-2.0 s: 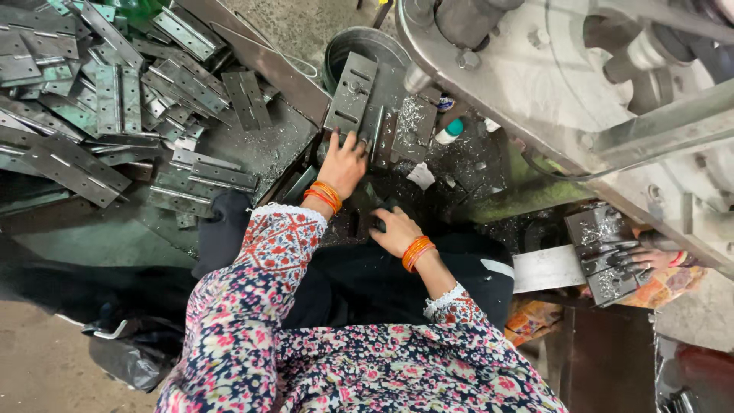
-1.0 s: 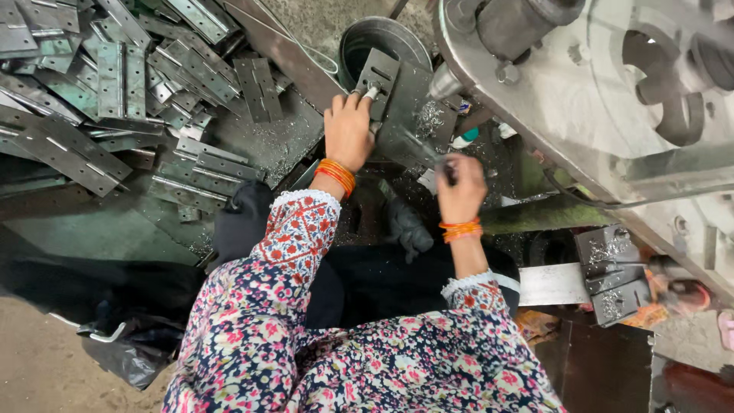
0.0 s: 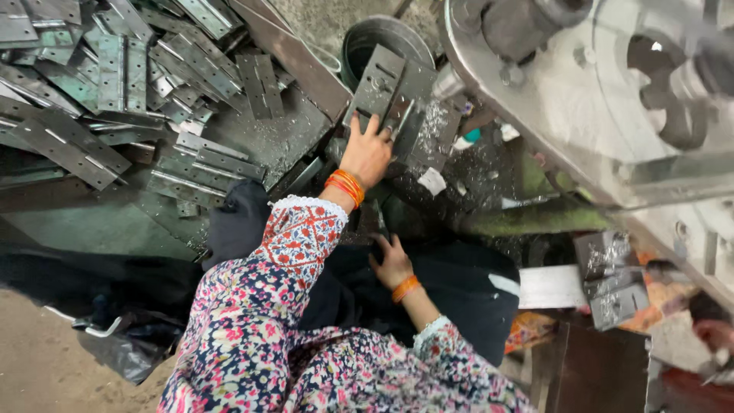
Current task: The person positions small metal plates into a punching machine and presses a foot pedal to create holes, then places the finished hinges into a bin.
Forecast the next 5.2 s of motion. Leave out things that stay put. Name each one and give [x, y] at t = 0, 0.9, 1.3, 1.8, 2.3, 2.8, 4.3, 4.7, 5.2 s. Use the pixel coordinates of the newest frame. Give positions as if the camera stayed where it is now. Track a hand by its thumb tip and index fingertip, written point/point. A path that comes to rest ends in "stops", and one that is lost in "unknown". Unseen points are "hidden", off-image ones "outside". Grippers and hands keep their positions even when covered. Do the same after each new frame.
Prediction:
steel butt hinge: [403, 122] [400, 98] [402, 86] [405, 80] [413, 67] hidden hidden hidden hidden
steel butt hinge: [228, 166] [228, 166] [228, 166] [228, 166] [228, 166] [216, 171] [339, 122] [417, 131] [422, 109]
metal lever with cloth-wrapped handle: [382, 249] [388, 222] [381, 238] [379, 241] [392, 222] [394, 215] stops
left hand: [382, 152]/[384, 137] [386, 129]/[386, 121] [389, 132]/[389, 118] [388, 120]/[389, 103] [379, 111]/[378, 92] [191, 165]/[184, 141] [291, 97]/[264, 54] [373, 160]/[370, 136] [369, 150]/[377, 138]
right hand: [370, 257]/[371, 235] [379, 239]/[380, 217] [370, 251]/[374, 229] [369, 254]/[373, 232] [378, 233]/[385, 211] [384, 215]/[387, 200] [377, 220]/[383, 203] [377, 218]/[383, 202] [372, 233]/[380, 208]

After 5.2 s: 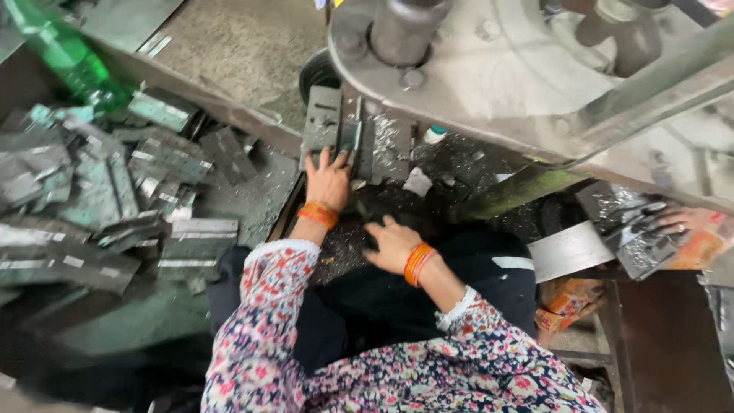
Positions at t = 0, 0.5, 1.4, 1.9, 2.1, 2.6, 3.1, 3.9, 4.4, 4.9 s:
steel butt hinge: [357, 135] [367, 143] [339, 140] [340, 130] [344, 132] [353, 140] [352, 132] [343, 128] [340, 127] [336, 124]
metal lever with cloth-wrapped handle: [376, 234] [386, 253] [367, 243] [369, 246] [370, 248] [371, 245] [374, 259] stops
left hand: [344, 181]/[347, 167] [343, 184]/[347, 165] [341, 175]/[338, 159] [341, 174]/[340, 154] [342, 170]/[341, 150] [335, 171]/[340, 145] [340, 171]/[340, 146] [343, 171]/[344, 148] [346, 172]/[345, 156] [342, 165]/[345, 143]
right hand: [368, 257]/[369, 231] [376, 276]/[373, 251] [364, 264]/[365, 242] [363, 267]/[364, 244] [365, 269]/[366, 246] [361, 269]/[360, 245] [365, 281]/[365, 257] stops

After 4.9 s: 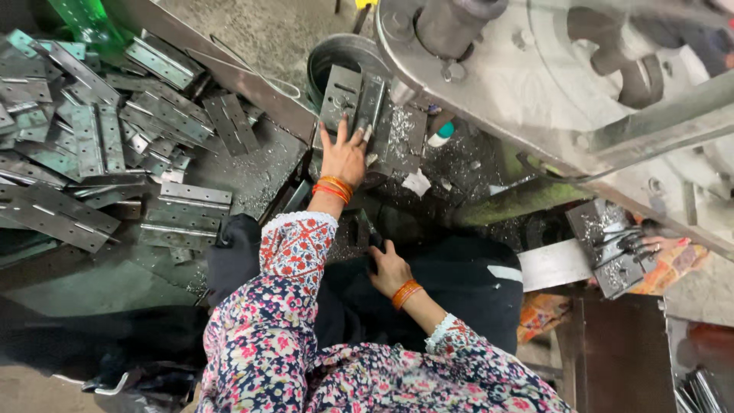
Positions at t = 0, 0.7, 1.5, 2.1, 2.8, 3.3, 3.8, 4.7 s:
steel butt hinge: [374, 108] [375, 99] [371, 147] [377, 157] [375, 149] [371, 143] [370, 131] [371, 114]
metal lever with cloth-wrapped handle: [377, 254] [374, 258] [384, 232] [398, 246] [398, 246] [385, 238] [381, 245] [377, 248]
left hand: [361, 151]/[366, 131] [369, 139]/[366, 126] [358, 184]/[358, 170] [356, 164]/[356, 149] [372, 181]/[365, 147] [359, 171]/[363, 155] [361, 166]/[357, 158] [363, 146]/[362, 136]
right hand: [370, 269]/[369, 247] [365, 274]/[367, 258] [373, 246]/[375, 228] [397, 201]/[413, 172] [383, 194]/[381, 171] [376, 250]/[379, 223] [371, 259]/[372, 237] [367, 264]/[371, 227]

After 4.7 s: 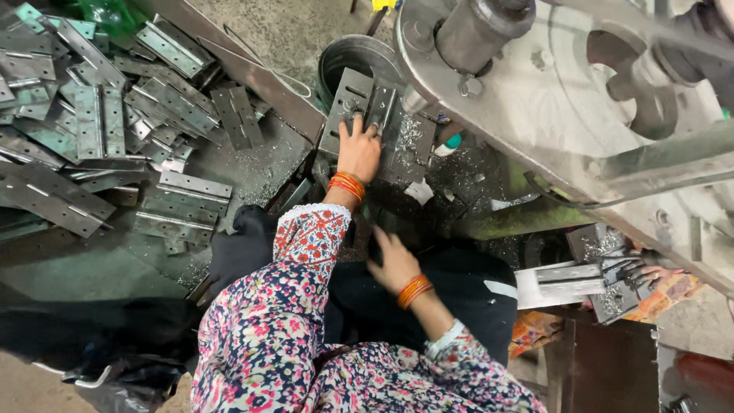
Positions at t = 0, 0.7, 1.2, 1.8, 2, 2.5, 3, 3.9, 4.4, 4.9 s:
steel butt hinge: [387, 114] [389, 98] [388, 96] hidden hidden hidden hidden hidden hidden hidden
metal lever with cloth-wrapped handle: [380, 249] [380, 251] [384, 231] [417, 190] stops
black bucket: hidden hidden hidden hidden hidden hidden hidden [490, 278] [474, 276] [474, 276]
left hand: [376, 145]/[375, 135] [381, 142]/[375, 125] [364, 145]/[366, 120] [316, 240]/[315, 215] [318, 245]/[319, 224] [319, 247]/[325, 225] [321, 234]/[328, 209] [338, 246]/[335, 223] [346, 248]/[339, 224] [320, 238]/[307, 208]
right hand: [368, 264]/[376, 227] [371, 265]/[385, 225] [375, 249]/[385, 212] [459, 257]/[491, 216] [518, 269]/[558, 239] [549, 288]/[531, 279] [498, 317]/[483, 314] [473, 292]/[468, 278] [486, 264]/[487, 245] [430, 199]/[433, 173]

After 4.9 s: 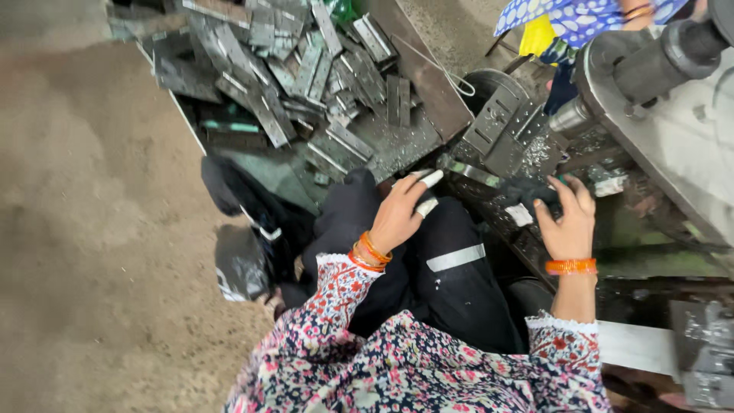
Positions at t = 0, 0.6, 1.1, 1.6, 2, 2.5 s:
steel butt hinge: [329, 157] [329, 157] [318, 170] [396, 148] [466, 138] [489, 157]
metal lever with cloth-wrapped handle: [528, 193] [522, 200] [534, 207] [534, 207] [529, 211] [509, 231]
black bucket: [528, 310] [524, 321] [520, 331] [558, 340] stops
left hand: [432, 203]/[433, 172] [308, 166]/[293, 144] [292, 167]/[278, 143] [375, 137]/[373, 98] [442, 119]/[429, 93] [453, 172]/[446, 166]
right hand: [536, 205]/[549, 181] [512, 212]/[520, 192] [476, 313]/[477, 303] [530, 241]/[532, 228] [517, 207]/[518, 198] [500, 235]/[504, 221]

